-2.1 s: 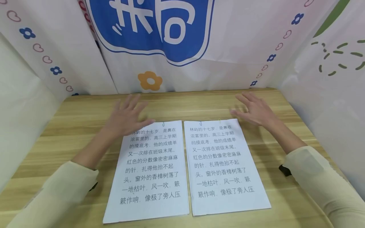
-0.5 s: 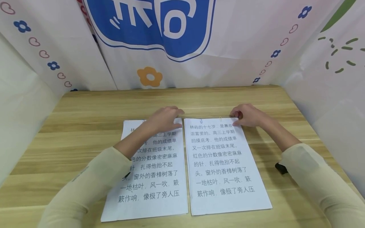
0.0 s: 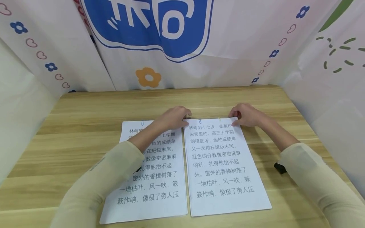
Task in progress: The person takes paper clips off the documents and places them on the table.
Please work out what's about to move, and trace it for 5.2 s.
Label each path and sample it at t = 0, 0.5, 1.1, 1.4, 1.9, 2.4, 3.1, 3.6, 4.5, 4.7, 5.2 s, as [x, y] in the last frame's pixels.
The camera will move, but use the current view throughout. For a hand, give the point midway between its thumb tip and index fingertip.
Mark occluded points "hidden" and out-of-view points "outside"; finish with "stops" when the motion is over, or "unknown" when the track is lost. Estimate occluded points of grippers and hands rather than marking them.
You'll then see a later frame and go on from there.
printed white paper document: [223, 161] [223, 161] [223, 161] [223, 160] [222, 158] [222, 158] [223, 158] [222, 157] [222, 156] stops
yellow paper clip: [220, 120] [220, 120] [220, 120] [220, 120] [220, 120] [222, 115] [223, 115] stops
right hand: [225, 121] [226, 121] [227, 119] [227, 118] [219, 112] [218, 113] [218, 112] stops

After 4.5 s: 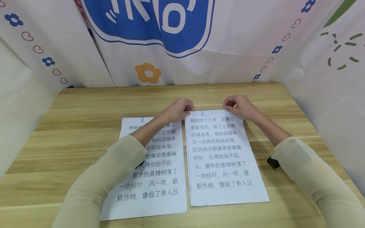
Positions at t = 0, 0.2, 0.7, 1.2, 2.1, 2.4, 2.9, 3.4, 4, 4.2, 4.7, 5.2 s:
yellow paper clip: [223, 111] [223, 110] [223, 109] [224, 109] [225, 105] [225, 104] [224, 104] [224, 104] stops
right hand: [219, 108] [219, 107] [219, 106] [220, 106] [221, 103] [222, 102] stops

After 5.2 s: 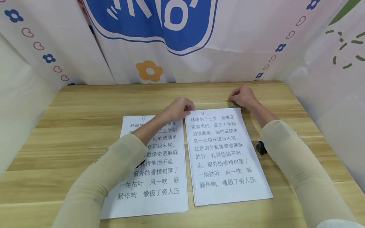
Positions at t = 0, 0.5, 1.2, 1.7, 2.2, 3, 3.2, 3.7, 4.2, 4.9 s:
right hand: [224, 98] [223, 99] [218, 99] [207, 104] [200, 109] [197, 110] stops

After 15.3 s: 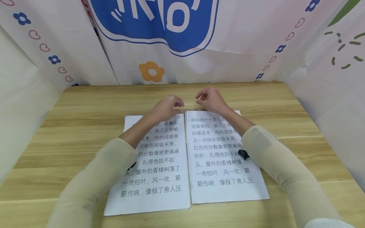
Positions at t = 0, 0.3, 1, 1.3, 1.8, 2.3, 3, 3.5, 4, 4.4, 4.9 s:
left hand: [177, 109] [165, 109] [147, 112] [142, 114] [138, 117] [137, 117] [135, 117] [134, 115] [134, 112] stops
right hand: [191, 100] [188, 101] [179, 109] [175, 112] [173, 113] [173, 115] [173, 114] [172, 112] stops

